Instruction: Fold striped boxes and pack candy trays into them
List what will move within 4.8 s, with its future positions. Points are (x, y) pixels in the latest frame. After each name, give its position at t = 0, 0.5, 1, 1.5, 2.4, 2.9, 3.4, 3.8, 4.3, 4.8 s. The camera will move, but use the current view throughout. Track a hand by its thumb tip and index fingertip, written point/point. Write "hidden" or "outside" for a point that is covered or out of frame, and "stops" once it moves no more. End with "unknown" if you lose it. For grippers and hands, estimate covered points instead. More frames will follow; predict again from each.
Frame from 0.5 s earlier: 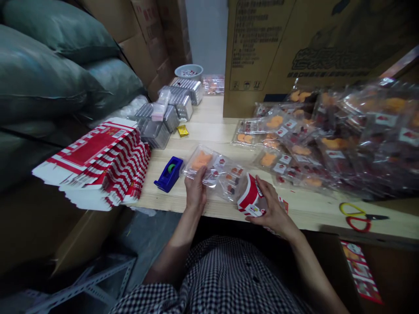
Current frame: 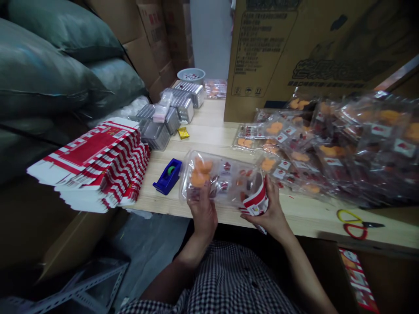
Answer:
clear plastic candy tray: (219, 179) (219, 185) (219, 188) (209, 193) hidden hidden hidden hidden hidden hidden
red and white striped box: (257, 200) (251, 200) (238, 199) (237, 201) (241, 204) (246, 200) (242, 198) (247, 194) (260, 244) (261, 237)
left hand: (208, 181)/(200, 170) (216, 187)/(214, 177) (217, 195)/(209, 180) (212, 193)/(213, 186) (213, 189)/(228, 199) (203, 188)/(201, 189) (243, 194)/(234, 181) (230, 190)/(223, 176) (236, 192)/(240, 193) (258, 218)/(244, 190)
right hand: (243, 212)/(269, 175) (241, 217)/(256, 178) (232, 218)/(240, 179) (223, 220)/(219, 185) (254, 225)/(262, 191) (260, 227)/(263, 192) (270, 206)/(254, 191) (263, 194)/(269, 187) (273, 196)/(272, 188) (269, 199)/(264, 194)

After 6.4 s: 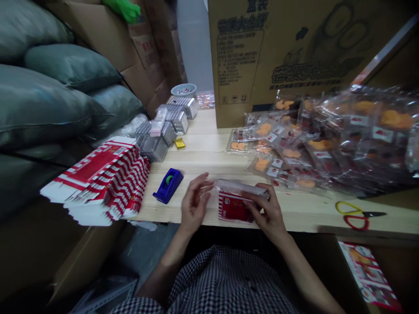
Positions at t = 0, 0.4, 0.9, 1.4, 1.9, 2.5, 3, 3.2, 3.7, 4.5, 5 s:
red and white striped box: (238, 203) (236, 203) (236, 204) (240, 200) (241, 201) (242, 203) (243, 205) (242, 205) (241, 206) (240, 207) (230, 217)
left hand: (206, 192)/(206, 179) (211, 189)/(211, 191) (223, 193)/(218, 183) (225, 190)/(224, 184) (227, 189)/(224, 188) (231, 193)/(229, 184) (234, 193)/(230, 186) (238, 194)/(232, 185) (232, 192)/(231, 177) (227, 191)/(227, 183) (220, 191)/(226, 187)
right hand: (248, 202)/(242, 194) (247, 204)/(241, 196) (246, 206)/(239, 199) (266, 189)/(258, 185) (259, 195)/(258, 188) (263, 194)/(258, 189) (259, 197)/(256, 191) (257, 196)/(255, 191) (254, 197)/(253, 186) (254, 195)/(252, 185) (249, 196)/(243, 191)

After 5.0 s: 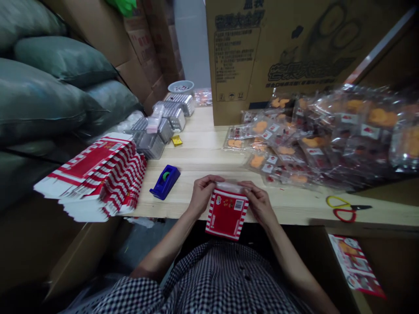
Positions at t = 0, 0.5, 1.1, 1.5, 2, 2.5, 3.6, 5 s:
red and white striped box: (227, 211) (222, 235) (219, 243) (217, 244) stops
left hand: (217, 186)/(223, 182) (209, 209)/(211, 209) (214, 217)/(218, 213) (214, 219)/(217, 217) (210, 219)/(215, 218) (204, 218)/(209, 216) (204, 213)/(205, 214) (203, 225)/(205, 225)
right hand: (245, 190)/(240, 186) (233, 213)/(229, 207) (230, 220)/(226, 214) (228, 221)/(226, 216) (232, 222)/(226, 218) (229, 222)/(223, 219) (227, 220)/(220, 217) (221, 226)/(216, 222)

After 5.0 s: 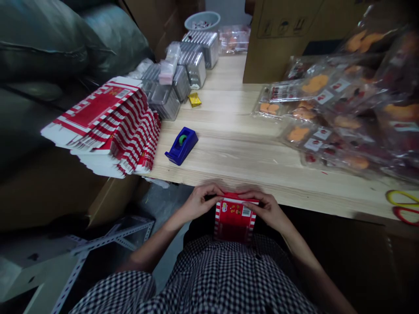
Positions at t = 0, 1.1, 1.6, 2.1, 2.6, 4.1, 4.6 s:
left hand: (223, 198)/(225, 198) (175, 195)/(175, 190) (161, 176)/(165, 173) (153, 156)/(159, 158) (230, 204)/(232, 195) (167, 157)/(169, 160) (215, 196)/(219, 193)
right hand: (244, 202)/(239, 197) (245, 202)/(241, 195) (247, 202)/(242, 196) (249, 204)/(246, 201) (240, 205)/(239, 197) (244, 207)/(239, 197) (246, 207)/(239, 202)

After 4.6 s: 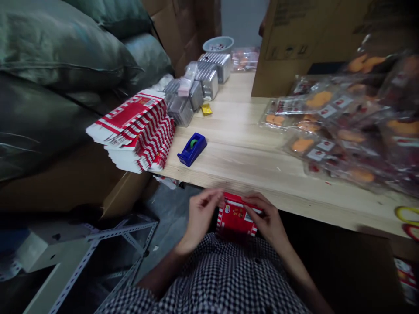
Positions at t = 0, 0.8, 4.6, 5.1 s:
left hand: (219, 192)/(223, 191) (235, 198)/(220, 184) (236, 154)/(243, 138) (127, 130)/(127, 133)
right hand: (247, 206)/(241, 200) (244, 209)/(232, 198) unknown

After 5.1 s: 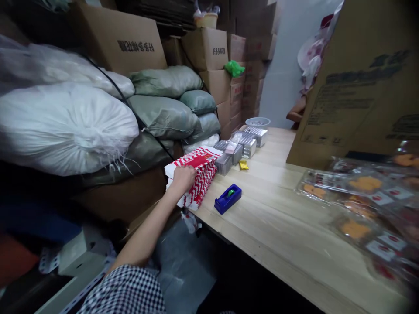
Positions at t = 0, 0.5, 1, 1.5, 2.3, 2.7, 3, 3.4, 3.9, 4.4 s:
red and white striped box: (195, 160) (290, 217) (281, 260) (293, 258) (343, 285) (331, 286) (323, 282) (323, 281) (329, 286) (321, 280)
left hand: (193, 173)/(191, 174) (260, 245)/(277, 230) (279, 260)/(271, 226) (304, 270)/(296, 238) (317, 265)/(313, 243) (310, 265)/(296, 228) (301, 251)/(292, 227) (301, 252)/(295, 233) (302, 253)/(292, 231) (301, 242)/(293, 223)

